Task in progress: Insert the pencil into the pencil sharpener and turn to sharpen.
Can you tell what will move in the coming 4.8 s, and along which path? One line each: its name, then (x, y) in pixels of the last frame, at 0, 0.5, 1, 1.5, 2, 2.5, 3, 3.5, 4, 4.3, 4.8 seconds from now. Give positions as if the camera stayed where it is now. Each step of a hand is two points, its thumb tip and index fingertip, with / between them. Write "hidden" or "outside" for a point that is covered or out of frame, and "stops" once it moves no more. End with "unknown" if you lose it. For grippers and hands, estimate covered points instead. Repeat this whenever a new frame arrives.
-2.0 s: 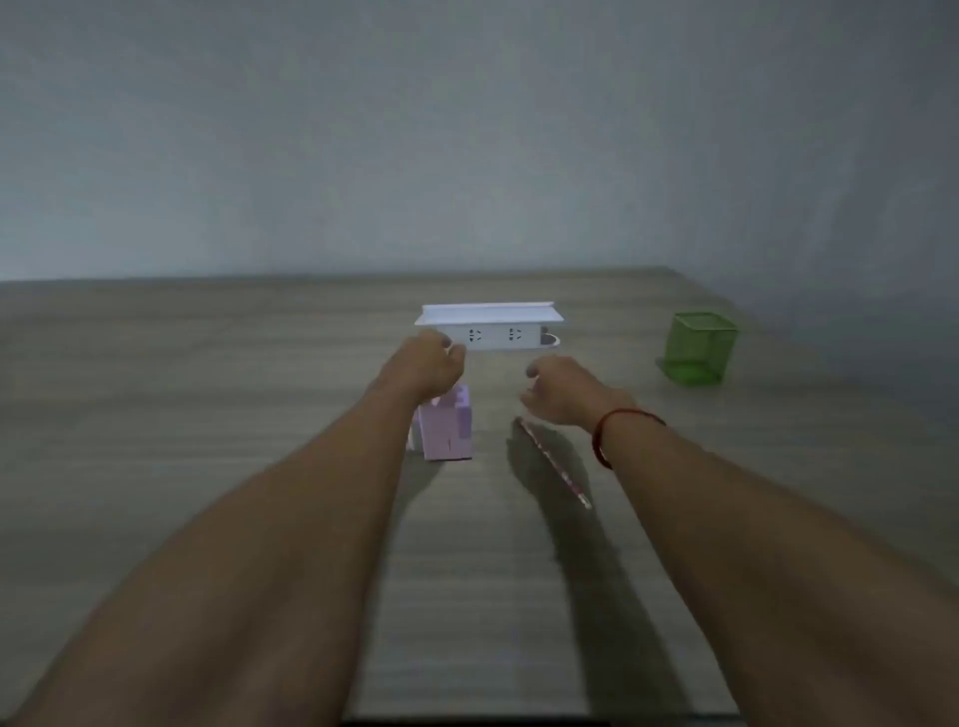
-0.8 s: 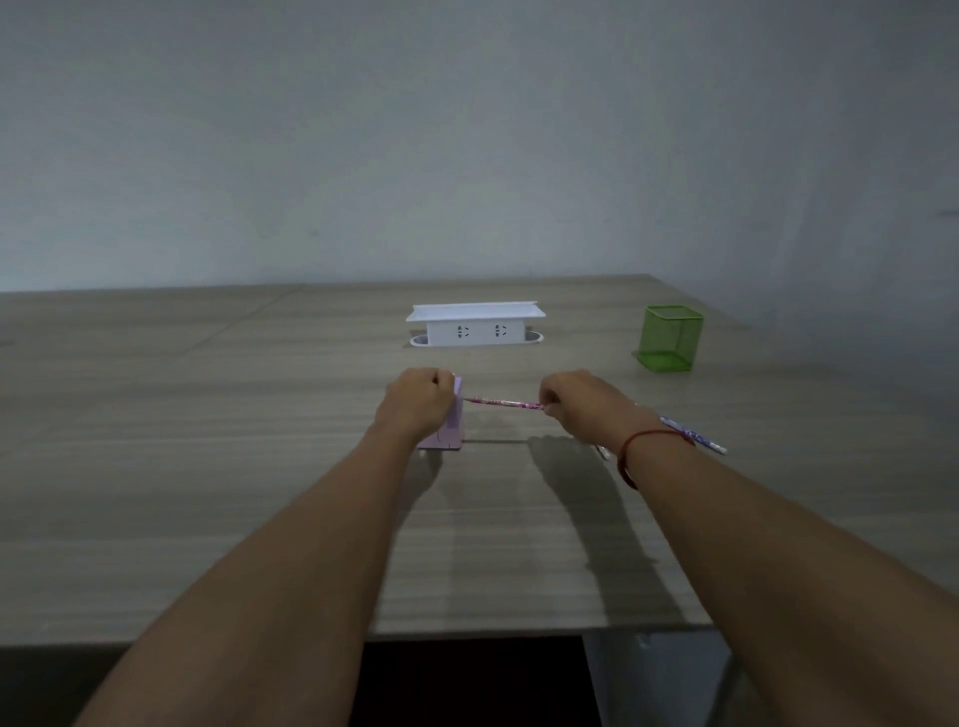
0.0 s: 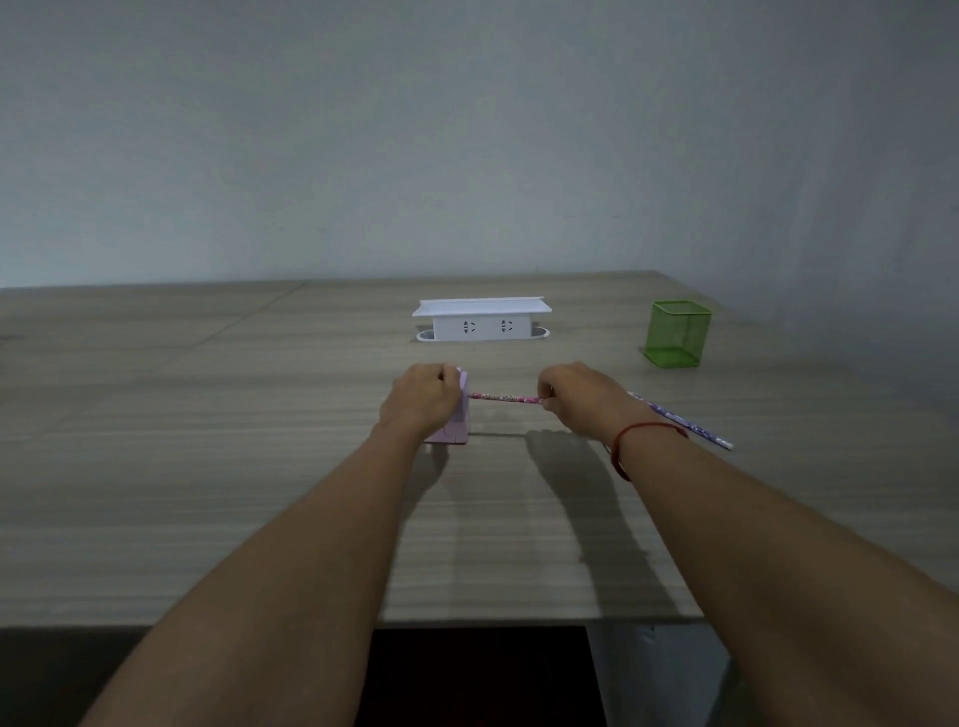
pink patterned pencil: (532, 400) (515, 391) (493, 396) (533, 384) stops
left hand: (450, 363)/(454, 396) (443, 366)/(444, 386) (445, 361)/(447, 383) (406, 439)/(425, 438) (422, 430)/(427, 436) (425, 425)/(423, 429) (406, 390)/(410, 389) (410, 370)/(407, 367) (423, 421)/(413, 418) (425, 423)/(426, 417) (401, 399)/(413, 396)
right hand: (547, 396)/(546, 398) (522, 383)/(517, 388) (500, 388)/(500, 392) (470, 413)/(443, 343) (431, 404)/(439, 374) (434, 395)/(442, 384) (439, 400)/(441, 376) (433, 401)/(442, 382) (435, 393)/(446, 383) (438, 394)/(444, 383) (436, 393)/(440, 374)

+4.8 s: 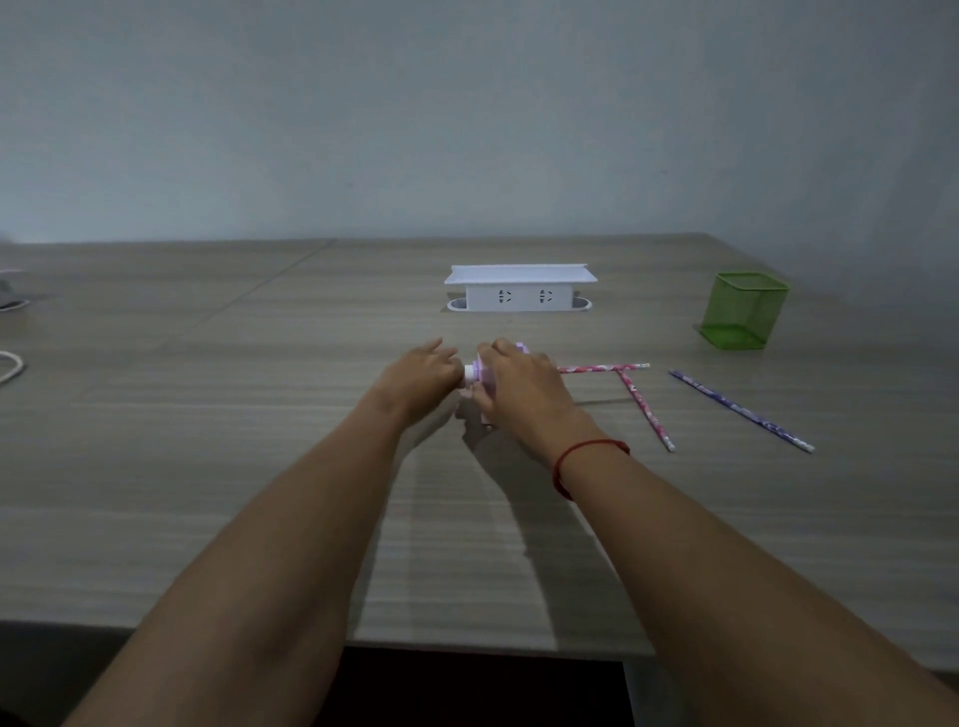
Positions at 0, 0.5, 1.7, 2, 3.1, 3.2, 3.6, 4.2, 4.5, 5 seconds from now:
left hand: (435, 380)/(448, 376) (441, 340)/(447, 339) (463, 412)/(468, 402) (461, 395)/(458, 390) (446, 430)/(434, 426) (456, 412)/(446, 411) (457, 402)/(464, 390) (453, 332)/(455, 335) (445, 354)/(439, 356) (457, 397)/(447, 391)
right hand: (475, 376)/(479, 354) (475, 381)/(479, 359) (472, 383)/(481, 359) (472, 380)/(481, 358) (475, 360)/(485, 352) (478, 360)/(485, 350) (477, 356)/(483, 344) (480, 365)/(482, 342) (476, 352)/(485, 348) (476, 354)/(485, 350)

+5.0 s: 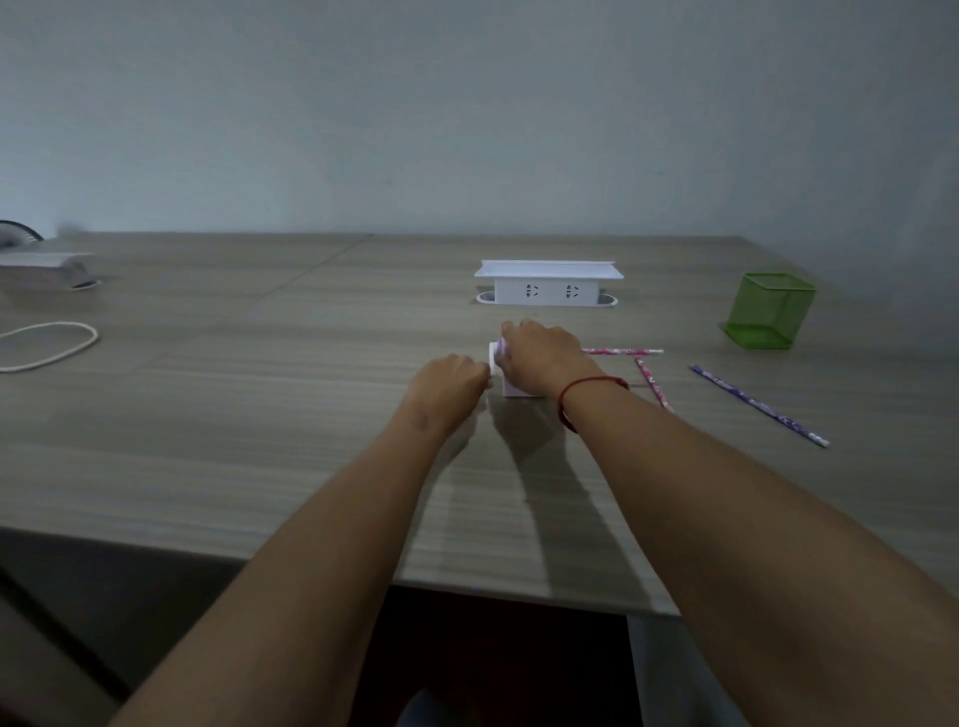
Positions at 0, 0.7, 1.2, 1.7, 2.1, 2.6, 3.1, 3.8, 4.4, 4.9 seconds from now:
left hand: (480, 378)/(471, 373) (485, 364)/(490, 357) (473, 313)/(481, 320) (473, 313)/(484, 313) (455, 370)/(464, 368) (478, 383)/(492, 378) (471, 327)/(481, 323) (453, 379)/(464, 369) (486, 376)/(497, 363) (471, 339)/(479, 338)

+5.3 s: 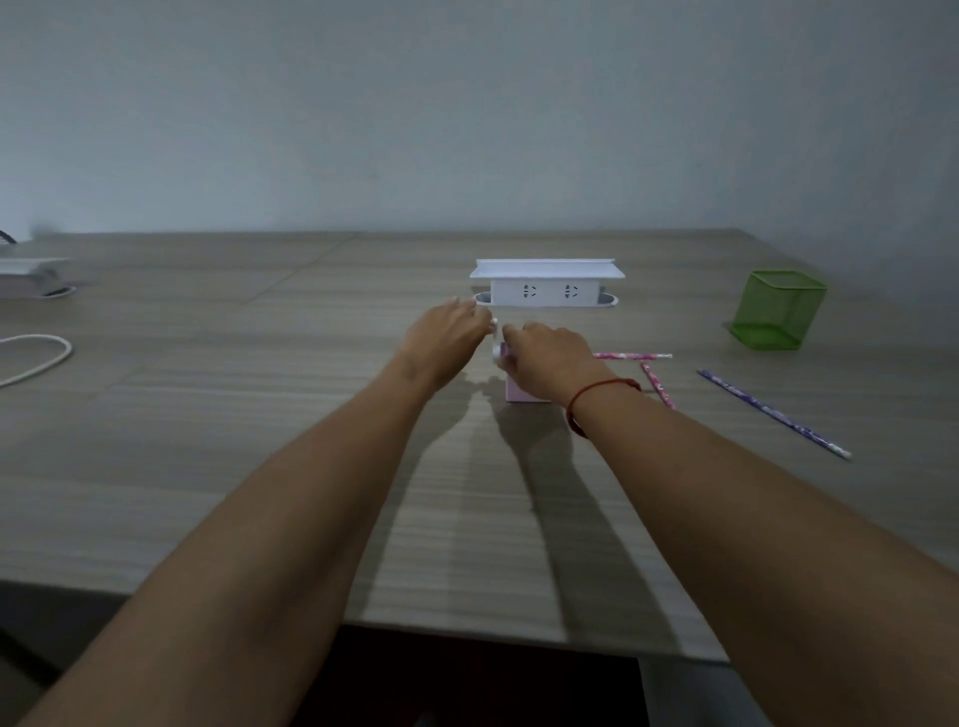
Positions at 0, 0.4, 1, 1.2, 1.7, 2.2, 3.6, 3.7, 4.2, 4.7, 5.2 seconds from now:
left hand: (477, 321)/(483, 314) (481, 370)/(475, 368) (483, 383)/(486, 377) (480, 361)/(481, 354) (478, 322)/(478, 316) (473, 354)/(476, 347) (469, 340)/(474, 332) (476, 339)/(477, 334) (487, 380)/(492, 367) (470, 388)/(482, 382) (459, 352)/(475, 324)
right hand: (504, 340)/(511, 336) (502, 341)/(514, 339) (504, 347)/(509, 333) (501, 348)/(507, 331) (502, 342)/(511, 336) (500, 339)/(512, 343) (508, 331)/(515, 332) (507, 332)/(516, 332) (510, 335)/(515, 329) (555, 346)/(557, 333) (568, 365)/(554, 365)

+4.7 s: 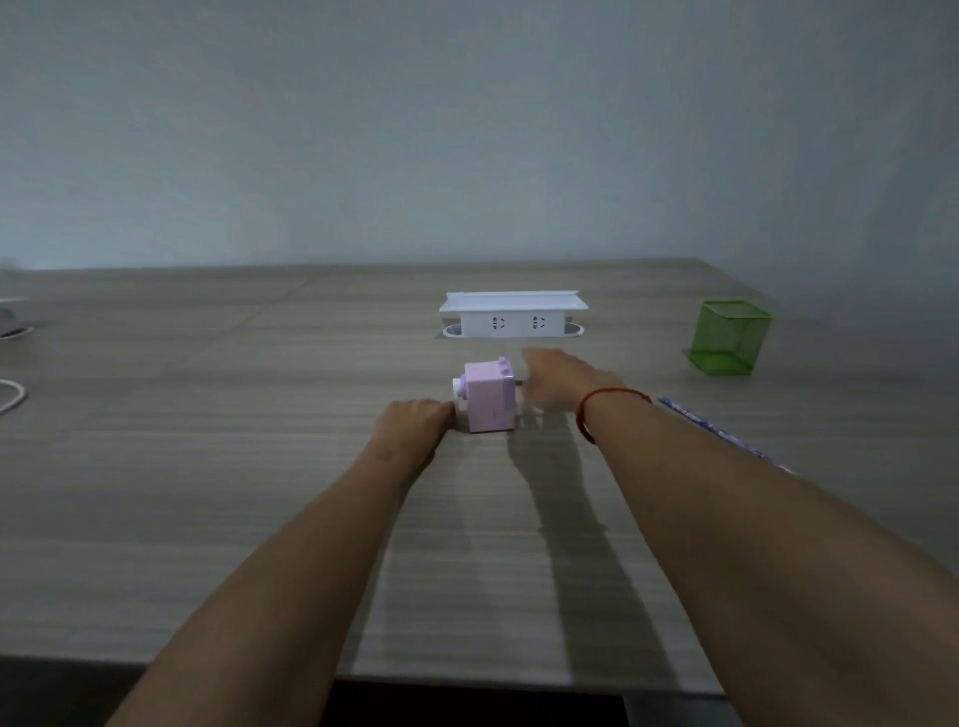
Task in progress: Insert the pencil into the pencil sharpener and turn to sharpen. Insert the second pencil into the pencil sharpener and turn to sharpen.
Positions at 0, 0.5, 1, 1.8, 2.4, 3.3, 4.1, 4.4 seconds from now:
pink hand-crank pencil sharpener: (489, 396) (482, 410) (497, 414) (486, 416) (530, 419) (473, 421) stops
pink patterned pencil: (521, 382) (565, 413) (582, 416) (555, 395) (612, 474) (626, 457) stops
pink patterned pencil: (612, 421) (612, 421) (612, 421) (612, 421) (612, 421) (586, 428) (561, 415) (552, 414)
left hand: (439, 423)/(451, 416) (427, 388)/(442, 360) (490, 372)/(492, 387) (479, 377)/(482, 402) (523, 382)/(528, 393) (469, 381)/(473, 403) (467, 380)/(475, 398) (467, 378)/(476, 390)
right hand: (520, 380)/(522, 367) (533, 398)/(520, 398) (544, 397)/(527, 396) (559, 387)/(560, 389) (576, 433)/(587, 429) (599, 418)/(587, 416) (565, 405)/(558, 407) (550, 406)/(545, 414)

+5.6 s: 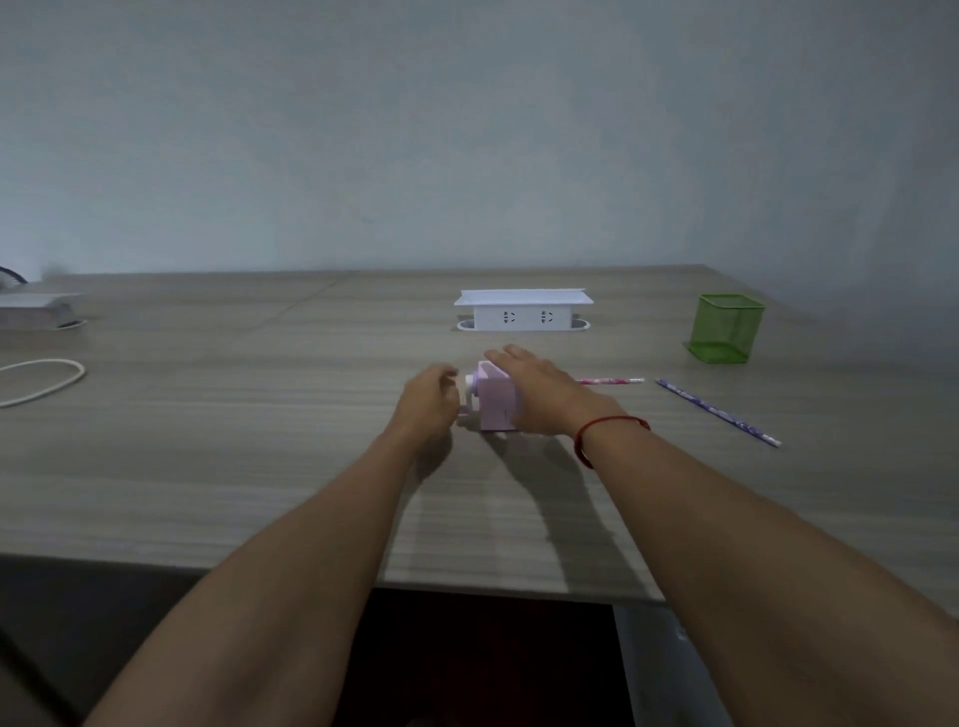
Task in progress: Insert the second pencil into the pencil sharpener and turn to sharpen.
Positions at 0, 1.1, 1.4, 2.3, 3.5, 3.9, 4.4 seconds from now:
left hand: (446, 387)/(457, 375) (451, 365)/(452, 368) (459, 344)/(450, 346) (467, 413)/(475, 405) (462, 404)/(453, 402) (471, 409)/(472, 395) (457, 379)/(457, 382)
right hand: (503, 427)/(486, 359) (473, 387)/(479, 363) (471, 388)/(482, 362) (476, 380)/(483, 362) (479, 373)/(489, 365) (481, 380)/(488, 368) (479, 382)/(485, 365)

